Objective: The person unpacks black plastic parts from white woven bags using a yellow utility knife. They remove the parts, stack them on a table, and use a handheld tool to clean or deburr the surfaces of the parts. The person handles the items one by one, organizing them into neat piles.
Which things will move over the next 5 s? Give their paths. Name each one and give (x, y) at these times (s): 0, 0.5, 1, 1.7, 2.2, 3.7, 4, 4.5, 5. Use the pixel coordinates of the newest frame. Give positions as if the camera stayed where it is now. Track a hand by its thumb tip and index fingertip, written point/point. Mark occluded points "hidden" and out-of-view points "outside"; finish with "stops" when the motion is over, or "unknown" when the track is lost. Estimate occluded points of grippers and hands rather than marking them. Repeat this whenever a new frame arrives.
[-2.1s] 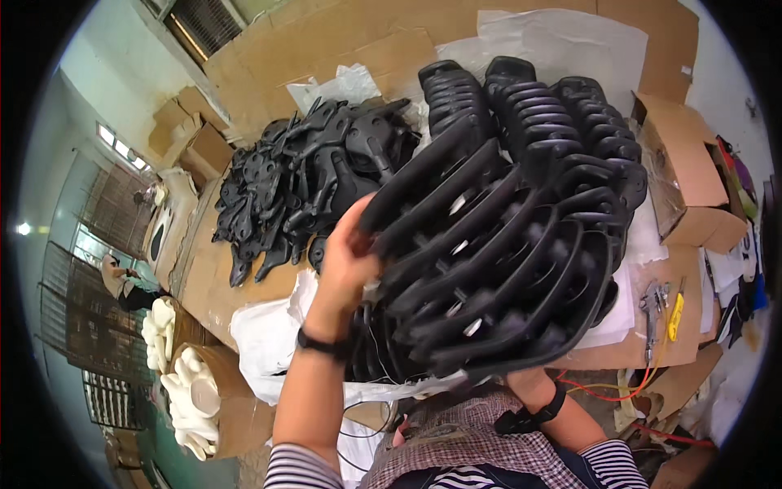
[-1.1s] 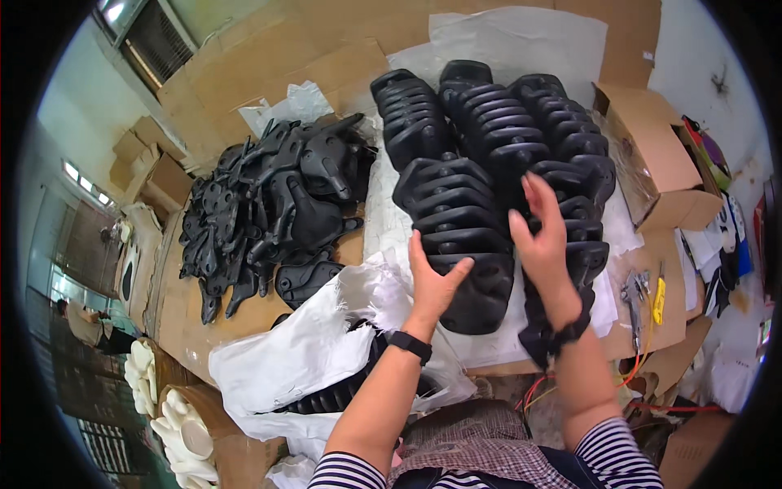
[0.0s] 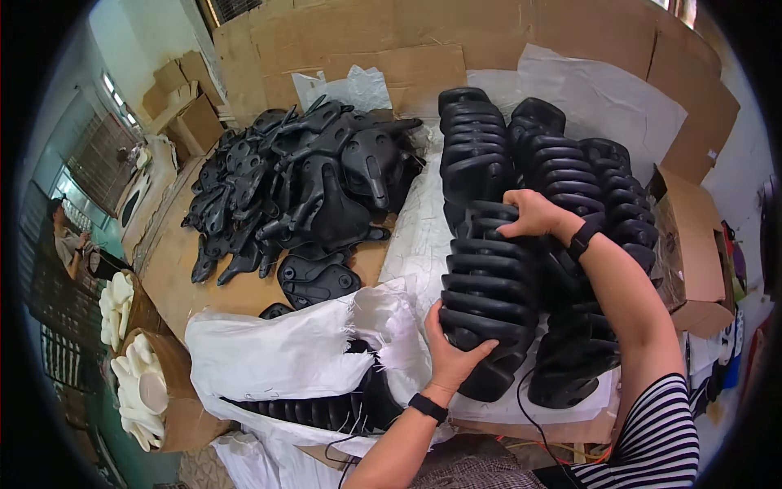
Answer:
stack of black plastic saddle shells: (491, 291) (502, 268) (505, 293) stops
stack of black plastic saddle shells: (328, 408) (328, 408) (328, 408) (297, 404) (301, 404) (319, 444) (267, 426) (518, 449) (669, 450)
white woven bag: (312, 361) (312, 361) (312, 361) (279, 364) (273, 361) stops
left hand: (494, 341)/(439, 301) (513, 336)/(461, 299) (372, 397)/(370, 392) (261, 360)/(233, 341) (253, 376)/(241, 363) (263, 430)/(256, 416) (243, 429)/(233, 411) (409, 412)/(380, 355) (623, 426)/(643, 386)
right hand: (502, 232)/(509, 213) (522, 201)/(525, 177) (488, 459)/(468, 446) (384, 401)/(399, 384) (350, 380)/(353, 376) (331, 456)/(347, 407) outside/(313, 425) outside/(608, 476) (612, 465)/(654, 428)

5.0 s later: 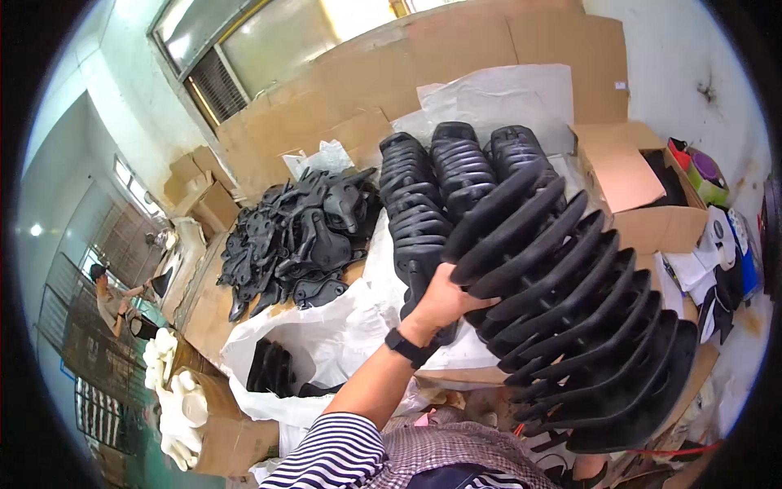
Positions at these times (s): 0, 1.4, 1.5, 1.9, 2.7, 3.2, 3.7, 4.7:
stack of black plastic saddle shells: (568, 312) (278, 313) (289, 295) (348, 295) (340, 279) (336, 278) (342, 275) (316, 290)
metal spray gun: (593, 321) (593, 321) (593, 321) (593, 321) (593, 321) (608, 318) (614, 322) (360, 414)
left hand: (497, 298)/(494, 258) (272, 343)/(273, 334) (299, 322)/(303, 313) (365, 300)/(379, 300) (349, 290)/(338, 272) (336, 290)/(330, 280) (318, 290)/(321, 290) (333, 287)/(335, 285)
right hand: (570, 379)/(615, 334) (285, 330)/(309, 291) (295, 311)/(325, 270) (333, 276)/(369, 250) (353, 248)/(384, 227) (604, 314)/(617, 298) (613, 338)/(623, 318) (321, 431)/(360, 389)

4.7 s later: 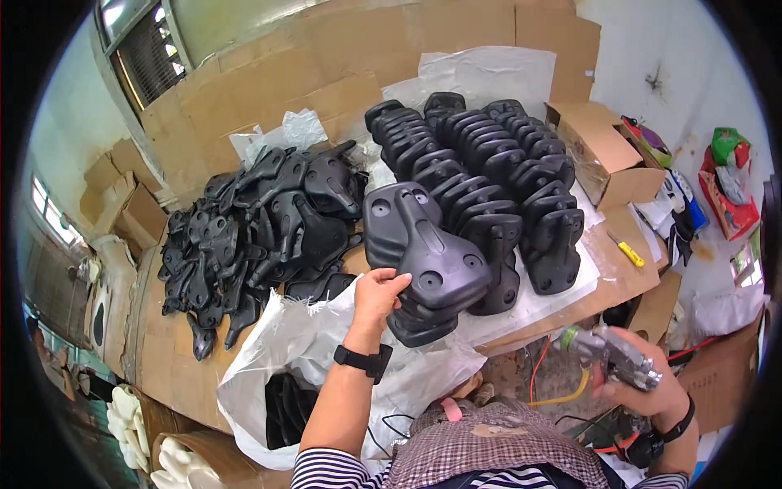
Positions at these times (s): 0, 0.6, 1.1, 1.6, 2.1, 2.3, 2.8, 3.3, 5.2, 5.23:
metal spray gun: (615, 355) (641, 343) (633, 372) (633, 362) (633, 340) (628, 354) (599, 299) (604, 312) (593, 380) (595, 376)
black plastic saddle shell: (435, 254) (442, 255) (267, 75) hidden hidden hidden hidden hidden hidden hidden
black plastic saddle shell: hidden (403, 223) (403, 223) (401, 227) (243, 152) hidden hidden hidden hidden hidden
black plastic saddle shell: hidden hidden (427, 292) (427, 292) (420, 273) (422, 274) (425, 265) (421, 268) hidden hidden
left hand: (411, 274)/(400, 273) (411, 269)/(405, 269) (358, 220)/(348, 220) (372, 223)/(370, 223) (388, 273)/(382, 274) (393, 281)/(385, 279) (155, 144)/(163, 145) (387, 302)/(375, 299) (396, 283)/(391, 277) (398, 280)/(394, 275)
right hand: (603, 394)/(606, 334) (635, 386)/(637, 321) (626, 413)/(627, 347) (630, 407)/(633, 336) (628, 389)/(629, 318) (628, 397)/(627, 331) (610, 343)/(585, 289) (607, 354)/(588, 298) (592, 415)/(595, 348) (590, 415)/(593, 348)

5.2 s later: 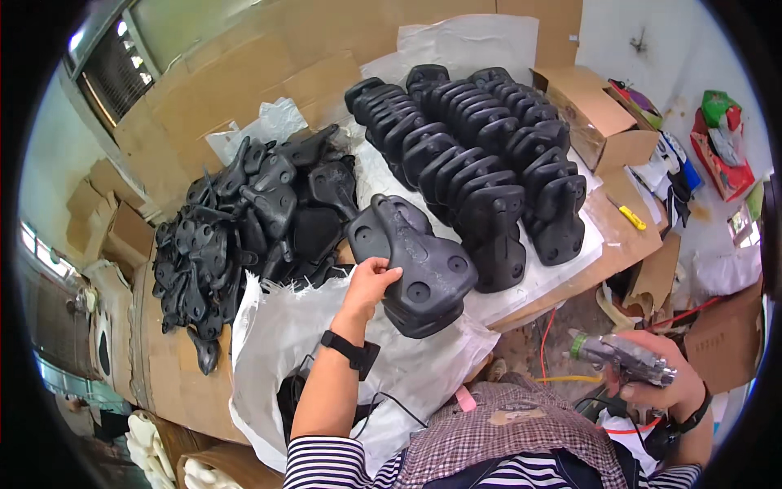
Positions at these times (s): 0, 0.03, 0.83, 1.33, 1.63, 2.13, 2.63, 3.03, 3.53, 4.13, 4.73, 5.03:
metal spray gun: (623, 358) (624, 353) (611, 361) (623, 360) (558, 367) (416, 334) (467, 282) (560, 337) (578, 343) (437, 319) (451, 309) (523, 330)
black plastic saddle shell: hidden hidden (412, 245) (410, 249) (408, 247) (243, 191) hidden hidden hidden hidden hidden hidden
black plastic saddle shell: hidden hidden (409, 310) (409, 310) (409, 310) (401, 286) (433, 251) (429, 256) (434, 256) (230, 135) hidden hidden
black plastic saddle shell: hidden hidden hidden hidden hidden hidden hidden hidden (380, 226) (380, 226) (373, 215) (393, 245)
left hand: (399, 271)/(392, 265) (401, 268)/(395, 262) (393, 245)/(368, 236) (384, 246)/(369, 241) (372, 250)/(369, 250) (250, 251)/(268, 242) (427, 261)/(391, 258) (407, 266)/(392, 272) (407, 263)/(402, 272) (305, 218)/(320, 221) (344, 226)/(344, 221) (363, 259)/(363, 258)
right hand: (625, 394)/(620, 324) (623, 394)/(619, 324) (604, 401)/(593, 344) (621, 401)/(616, 337) (557, 402)/(539, 347) (436, 351)/(412, 316) (466, 303)/(460, 267) (555, 361)/(547, 316) (568, 371)/(561, 323) (453, 335)/(432, 300) (457, 324)/(442, 290) (519, 355)/(508, 315)

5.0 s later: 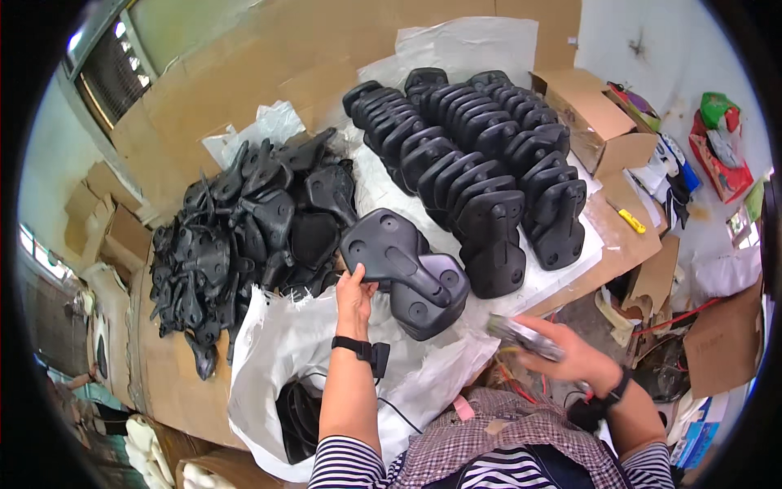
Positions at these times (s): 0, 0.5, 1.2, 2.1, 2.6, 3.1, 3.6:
metal spray gun: (525, 337) (568, 337) (442, 318) (500, 299) (606, 311) (574, 356) (596, 359)
black plastic saddle shell: (428, 306) (428, 306) (413, 282) (443, 266) (440, 268) (168, 126) hidden
black plastic saddle shell: hidden hidden hidden hidden (389, 243) (404, 253) (413, 245)
left hand: (360, 264)/(360, 264) (367, 254)/(367, 256) (367, 273)/(375, 277) (423, 284)/(400, 277) (420, 279)/(408, 281) (346, 246)/(339, 246) (390, 253)/(387, 255)
right hand: (522, 363)/(510, 322) (557, 367)/(550, 317) (446, 335)/(435, 300) (494, 321)/(492, 282) (596, 347)/(599, 290) (569, 387)/(561, 341) (591, 386)/(587, 341)

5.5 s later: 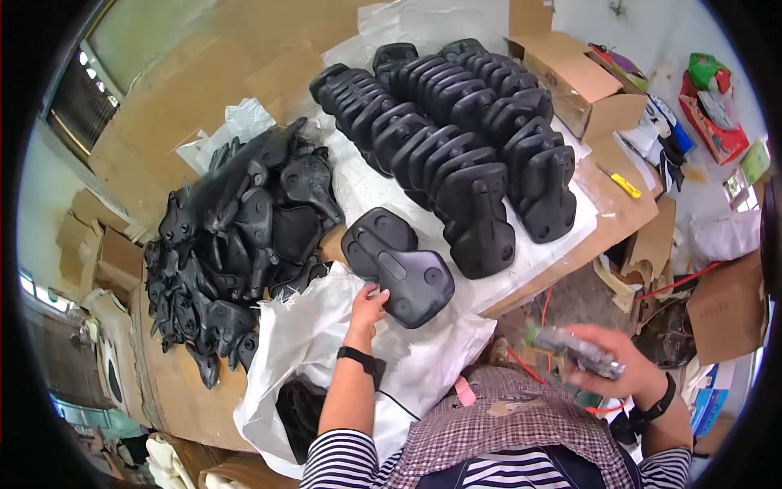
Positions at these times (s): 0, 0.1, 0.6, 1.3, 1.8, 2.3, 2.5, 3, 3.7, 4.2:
metal spray gun: (577, 351) (586, 332) (579, 363) (576, 362) (584, 351) (566, 356) (582, 323) (573, 350) (577, 347) (567, 346)
black plastic saddle shell: (409, 279) (410, 277) (256, 154) hidden hidden hidden hidden hidden hidden hidden
black plastic saddle shell: (376, 232) (376, 232) (376, 232) (237, 178) hidden hidden hidden hidden hidden hidden
black plastic saddle shell: hidden hidden (407, 293) (407, 293) (407, 275) (193, 185) hidden hidden hidden hidden
black plastic saddle shell: hidden hidden hidden (367, 241) (367, 241) (382, 250) (386, 249) (215, 205) hidden hidden
black plastic saddle shell: hidden hidden hidden hidden hidden (415, 297) (415, 297) (415, 297) (404, 271) (197, 175)
left hand: (374, 285)/(371, 282) (387, 287)/(382, 282) (300, 234)/(308, 232) (323, 250)/(326, 246) (391, 282)/(390, 276) (349, 259)/(346, 256) (358, 256)/(351, 253) (357, 287)/(358, 288) (387, 281)/(386, 276) (315, 252)/(319, 253)
right hand: (575, 384)/(565, 333) (579, 372)/(575, 317) (573, 397)/(565, 347) (573, 391)/(563, 347) (580, 381)/(573, 332) (563, 386)/(552, 338) (574, 366)/(570, 311) (570, 384)/(558, 336) (574, 374)/(568, 322) (565, 378)/(556, 330)

